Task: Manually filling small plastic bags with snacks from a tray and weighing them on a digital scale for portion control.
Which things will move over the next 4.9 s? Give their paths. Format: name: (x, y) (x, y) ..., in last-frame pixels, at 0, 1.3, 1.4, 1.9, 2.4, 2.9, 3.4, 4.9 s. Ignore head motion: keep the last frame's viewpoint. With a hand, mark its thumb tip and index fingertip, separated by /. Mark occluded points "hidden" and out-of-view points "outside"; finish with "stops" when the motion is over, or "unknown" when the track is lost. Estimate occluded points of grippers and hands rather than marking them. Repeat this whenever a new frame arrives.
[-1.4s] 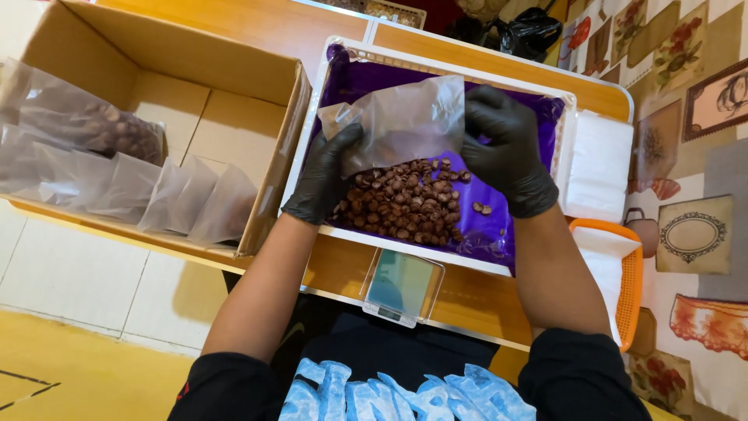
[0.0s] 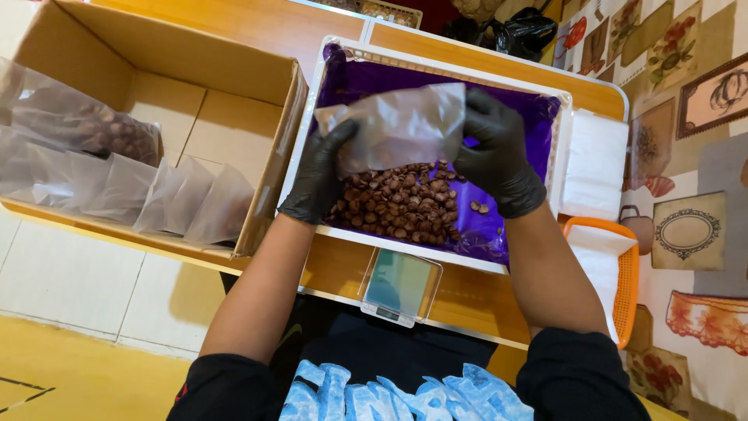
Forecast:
translucent plastic snack bag: (397, 129) (384, 112) (370, 98) (357, 94) (358, 94) (360, 94) (380, 108) (392, 121)
black spoon: hidden hidden (458, 73) (413, 123) (385, 154) (431, 108) (451, 94) hidden
left hand: (360, 114)/(357, 113) (345, 112)/(345, 112) (331, 110)/(339, 101) (315, 108)/(318, 97) (311, 111)/(293, 103) (318, 108)/(324, 95) (344, 113)/(349, 106) (354, 124)/(354, 113)
right hand: (429, 125)/(438, 129) (464, 99)/(461, 100) (495, 77)/(486, 76) (437, 123)/(432, 121) (401, 146)/(394, 151) (460, 106)/(449, 106) (477, 98)/(467, 95) (473, 108)/(460, 103)

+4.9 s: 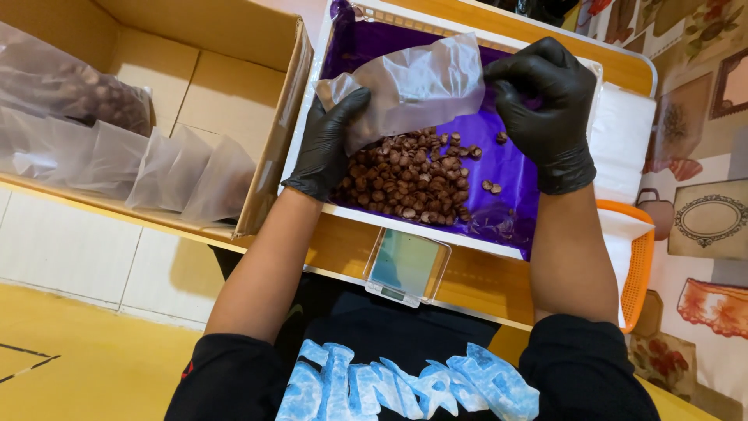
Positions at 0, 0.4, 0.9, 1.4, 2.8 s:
translucent plastic snack bag: (407, 91) (412, 104) (413, 101) (393, 68) (376, 63)
black spoon: hidden hidden hidden (489, 27) (458, 81)
left hand: (365, 94)/(365, 81) (376, 102)/(372, 84) (373, 101)/(378, 85) (349, 85)/(342, 78) (317, 69)/(335, 72)
right hand: (502, 78)/(489, 72) (488, 79)/(486, 82) (490, 77)/(484, 69) (548, 42)/(534, 37) (492, 74)/(485, 71)

